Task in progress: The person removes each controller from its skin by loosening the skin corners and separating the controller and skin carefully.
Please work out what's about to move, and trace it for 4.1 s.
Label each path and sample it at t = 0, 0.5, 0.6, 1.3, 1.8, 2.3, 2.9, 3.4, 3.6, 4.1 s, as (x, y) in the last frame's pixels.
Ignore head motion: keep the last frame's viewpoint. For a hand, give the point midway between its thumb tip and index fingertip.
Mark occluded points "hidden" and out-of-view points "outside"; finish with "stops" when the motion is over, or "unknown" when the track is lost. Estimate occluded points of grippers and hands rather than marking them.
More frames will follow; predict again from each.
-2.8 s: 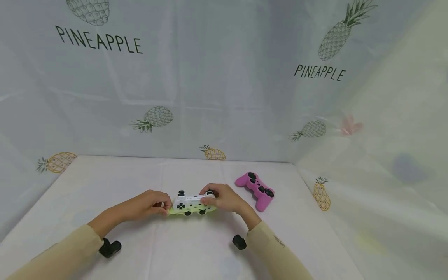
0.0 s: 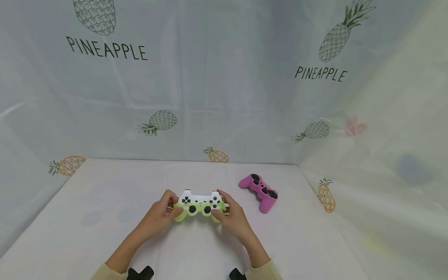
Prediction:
right hand: (215, 203) (214, 208) (213, 209) (212, 212) (212, 212) (212, 209) (208, 212) stops

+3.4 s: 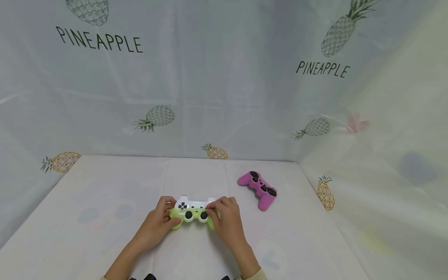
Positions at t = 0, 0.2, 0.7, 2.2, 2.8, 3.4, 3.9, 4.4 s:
right hand: (206, 213) (207, 213) (208, 212) (208, 221) (206, 218) (205, 215) (194, 212) (192, 214)

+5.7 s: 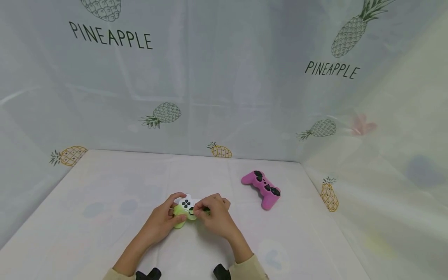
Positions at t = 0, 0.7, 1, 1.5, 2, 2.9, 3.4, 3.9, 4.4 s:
lime green controller skin: (192, 215) (193, 215) (193, 215) (196, 214) (199, 214) (198, 206) (198, 209) stops
left hand: (186, 209) (186, 208) (186, 208) (186, 209) (186, 209) (182, 205) (182, 214) (180, 215) (179, 218)
right hand: (194, 216) (195, 218) (195, 216) (198, 213) (216, 208) (216, 210) (217, 211) (216, 214) (216, 217)

